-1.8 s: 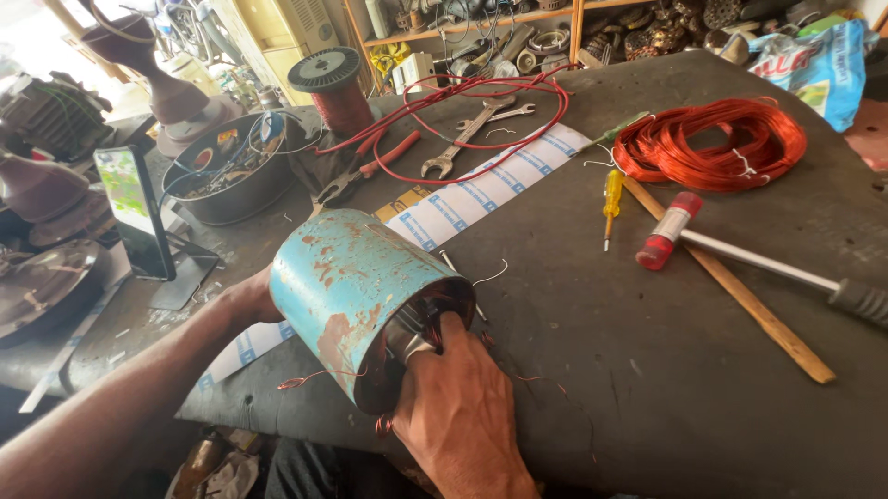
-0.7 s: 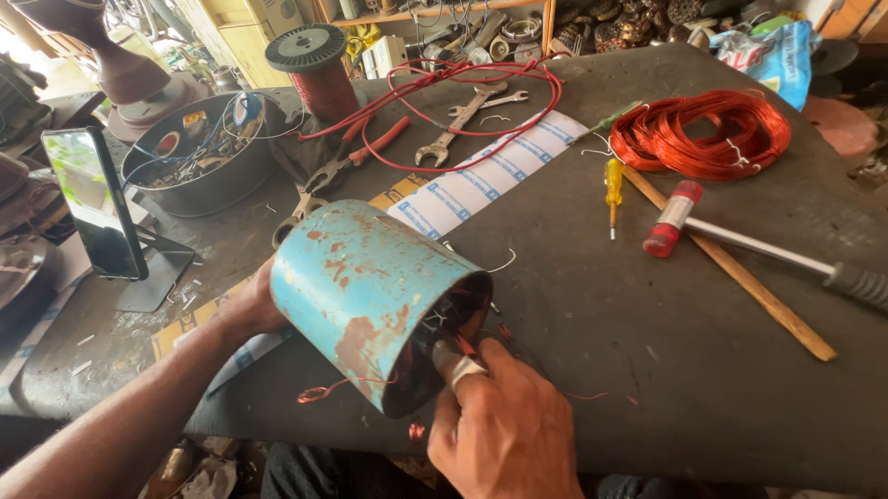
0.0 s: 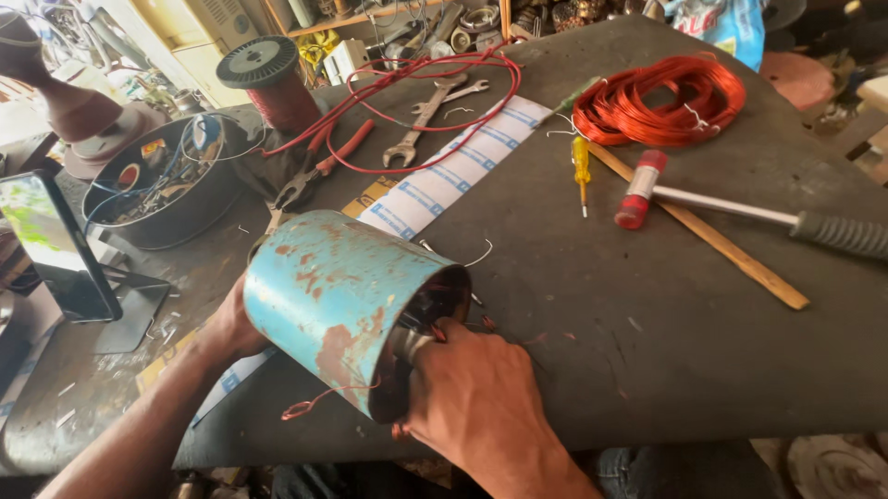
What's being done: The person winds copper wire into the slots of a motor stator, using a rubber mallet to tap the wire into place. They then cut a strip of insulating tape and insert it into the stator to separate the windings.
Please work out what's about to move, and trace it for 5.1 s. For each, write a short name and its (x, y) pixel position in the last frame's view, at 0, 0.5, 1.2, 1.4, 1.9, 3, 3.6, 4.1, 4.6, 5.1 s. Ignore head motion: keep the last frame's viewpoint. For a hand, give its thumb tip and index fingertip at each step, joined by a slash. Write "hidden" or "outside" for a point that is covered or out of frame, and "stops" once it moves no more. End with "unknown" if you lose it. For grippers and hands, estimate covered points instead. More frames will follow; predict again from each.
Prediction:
blue cylindrical motor stator: (354, 308) (355, 302) (353, 304) (348, 308) (353, 302) (356, 303) (364, 295) (366, 292) (356, 303) (352, 302)
left hand: (311, 314)/(314, 274) (305, 310)/(304, 278) (315, 323)/(324, 292) (312, 320)/(323, 290) (310, 318)/(313, 280) (316, 314)/(316, 277) (328, 300)/(330, 257) (317, 291)/(314, 250) (299, 279)/(294, 227) (302, 287)/(304, 250)
right hand: (425, 379)/(424, 362) (424, 374)/(415, 352) (437, 361)/(424, 341) (434, 365)/(429, 342) (436, 361)/(425, 344) (429, 386)/(425, 350) (427, 381)/(427, 359) (423, 358)/(430, 342) (419, 370)/(426, 369) (420, 374)/(423, 343)

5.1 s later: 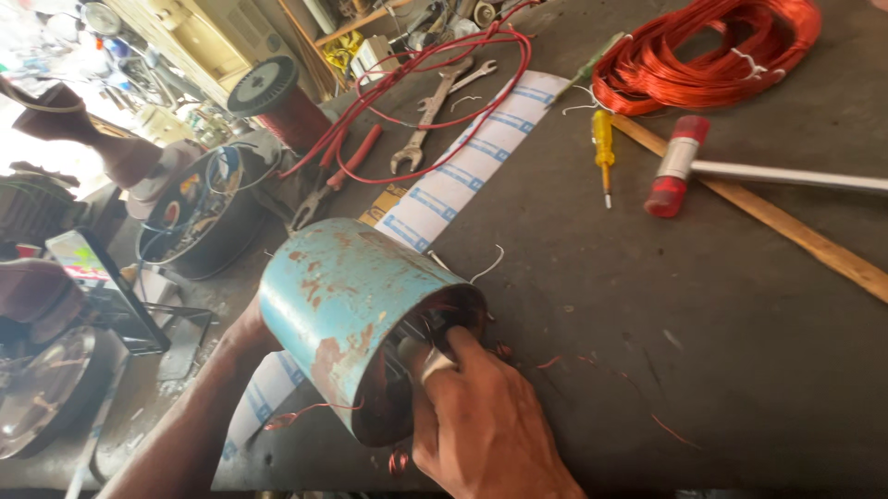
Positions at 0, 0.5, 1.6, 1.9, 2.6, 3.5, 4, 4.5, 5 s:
blue cylindrical motor stator: (368, 324) (357, 335) (363, 325) (367, 319) (353, 330) (386, 310) (382, 307) stops
left hand: (328, 310)/(328, 274) (328, 330)/(339, 295) (326, 319)/(346, 293) (324, 288)/(344, 270) (314, 278)/(342, 248) (357, 285)/(350, 244) (343, 265)/(351, 258) (345, 285)/(345, 248) (335, 280)/(336, 263)
right hand: (426, 400)/(426, 367) (416, 397)/(413, 361) (424, 390)/(422, 369) (426, 382)/(428, 367) (410, 406)/(417, 375) (407, 418)/(403, 388) (432, 407)/(410, 380) (431, 416)/(405, 393) (430, 411)/(396, 390)

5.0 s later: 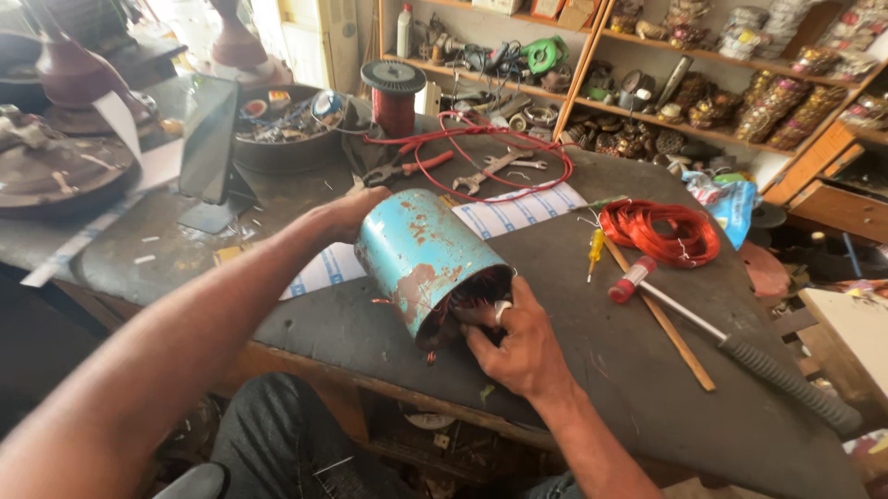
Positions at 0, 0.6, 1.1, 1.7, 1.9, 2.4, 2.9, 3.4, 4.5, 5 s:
blue cylindrical motor stator: (430, 263) (451, 267) (446, 267) (441, 271) (448, 265) (447, 270) (446, 269) (462, 268) stops
green-handled scissors: (355, 187) (355, 187) (355, 187) (355, 187) (355, 187) (355, 187) (355, 187) hidden (318, 253) (334, 260)
left hand: (391, 233)/(393, 222) (435, 184)/(441, 215) (417, 184)/(427, 213) (432, 224)/(445, 225) (438, 214)/(453, 217) (433, 225)/(444, 224) (418, 190)/(426, 189) (403, 185)/(406, 193) (344, 290)/(340, 235) (345, 335)/(362, 240)
right hand: (472, 333)/(462, 310) (459, 340)/(457, 319) (462, 344)/(454, 321) (474, 365)/(451, 323) (470, 358)/(456, 320) (468, 356)/(455, 318) (458, 368)/(475, 319) (408, 432)/(411, 425) (562, 305)/(571, 277) (601, 263)/(588, 241)

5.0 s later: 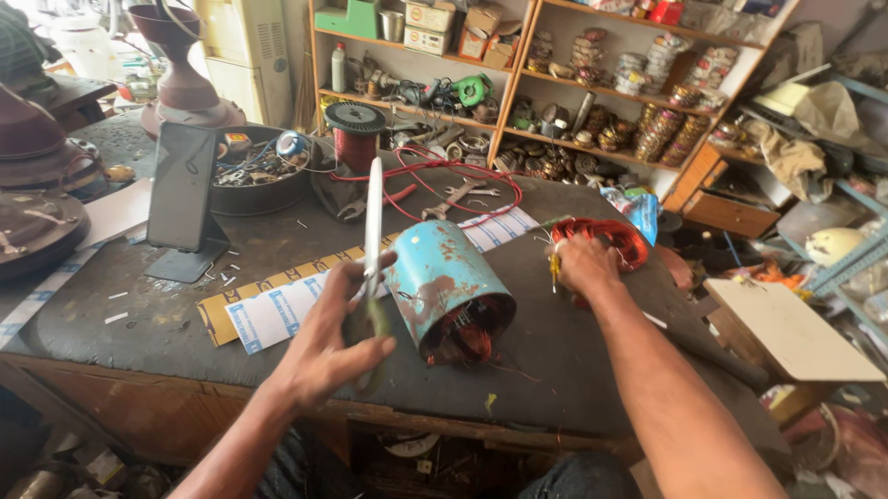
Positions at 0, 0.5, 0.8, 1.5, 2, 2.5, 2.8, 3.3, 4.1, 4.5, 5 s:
green-handled scissors: (372, 284) (307, 347) (345, 373) (356, 463) (294, 401) (276, 395) (281, 397) (283, 399) (276, 373) (262, 355) (301, 441)
long white insulating sheet with blue print: (347, 281) (347, 281) (347, 281) (347, 281) (375, 268) (376, 268) (379, 266) (382, 264) (382, 263) (379, 268) (379, 276)
narrow insulating strip: hidden hidden hidden hidden hidden hidden hidden hidden hidden (232, 295) (202, 386)
left hand: (386, 352)/(382, 265) (346, 404)/(319, 347) (371, 390)/(344, 377) (225, 335)/(212, 327) (247, 318)/(228, 305) (239, 327)/(233, 308) (229, 316)/(229, 305) (232, 310)/(228, 297) (226, 284)/(224, 275) (220, 292)/(216, 279) (188, 393)/(206, 383)
right hand: (565, 271)/(552, 253) (521, 268)/(520, 253) (394, 457)/(394, 415) (358, 498)/outside (294, 418)/(304, 450) (272, 420)/(289, 440) (276, 423)/(291, 437) (280, 429)/(294, 438) (264, 401)/(278, 413) (257, 385)/(270, 397) outside/(349, 439)

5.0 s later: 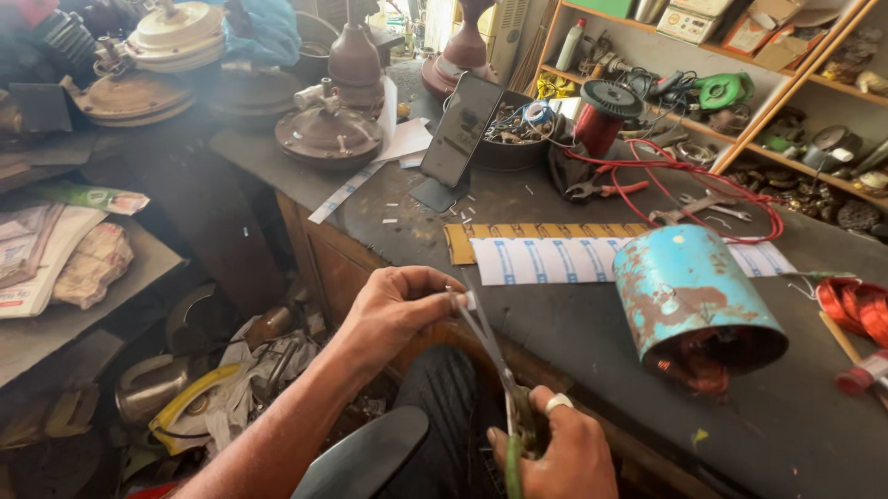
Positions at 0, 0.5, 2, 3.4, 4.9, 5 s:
green-handled scissors: (505, 377) (470, 396) outside stops
narrow insulating strip: (462, 298) (423, 329) outside outside (727, 386) (728, 385)
left hand: (456, 299)/(462, 297) (418, 331)/(429, 325) outside outside (662, 260)/(662, 259) (655, 262)/(654, 263)
right hand: (499, 432)/(538, 396) (442, 444)/(474, 428) outside outside (723, 388)/(731, 382) (721, 386)/(732, 381)

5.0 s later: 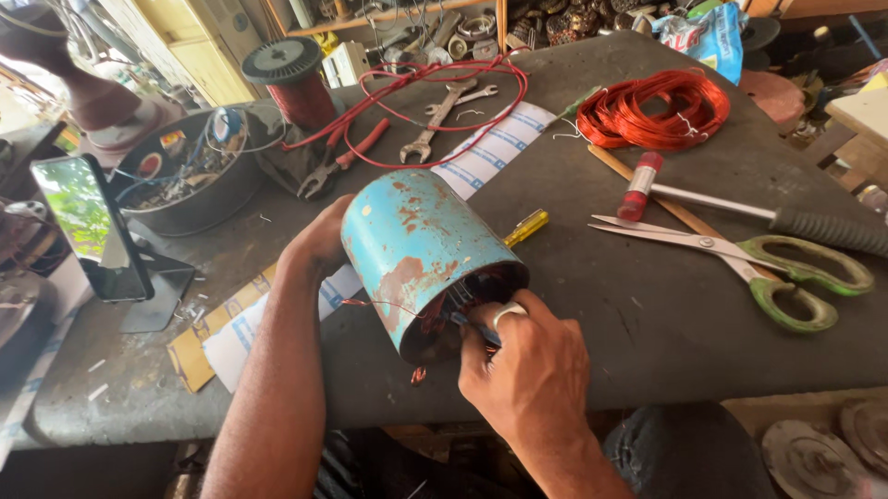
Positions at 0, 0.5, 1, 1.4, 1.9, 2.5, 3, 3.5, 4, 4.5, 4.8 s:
blue cylindrical motor stator: (431, 263) (431, 266) (429, 263) (427, 265) (426, 256) (423, 256) (430, 264) (415, 263) (416, 276) (409, 279) (407, 269)
narrow insulating strip: (475, 326) (477, 325) (466, 326) (477, 340) (476, 349) (459, 326) (468, 332) (463, 322) (476, 331) (478, 347) (465, 335)
left hand: (387, 218)/(398, 214) (388, 223)/(393, 222) (391, 221)/(394, 216) (395, 239)/(401, 208) (396, 229)/(406, 193) (390, 233)/(394, 205) (393, 241)/(401, 206) (367, 238)/(377, 205) (374, 258)/(391, 226) (375, 234)/(392, 226) (372, 224)/(387, 220)
right hand: (468, 333)/(477, 318) (462, 327)/(474, 316) (457, 327)/(464, 318) (455, 337)/(467, 323) (464, 353)/(476, 338) (463, 354)/(474, 336) (468, 364)/(480, 345) (467, 377)/(477, 337) (464, 380)/(486, 355) (485, 372)/(496, 374) (473, 378)/(488, 359)

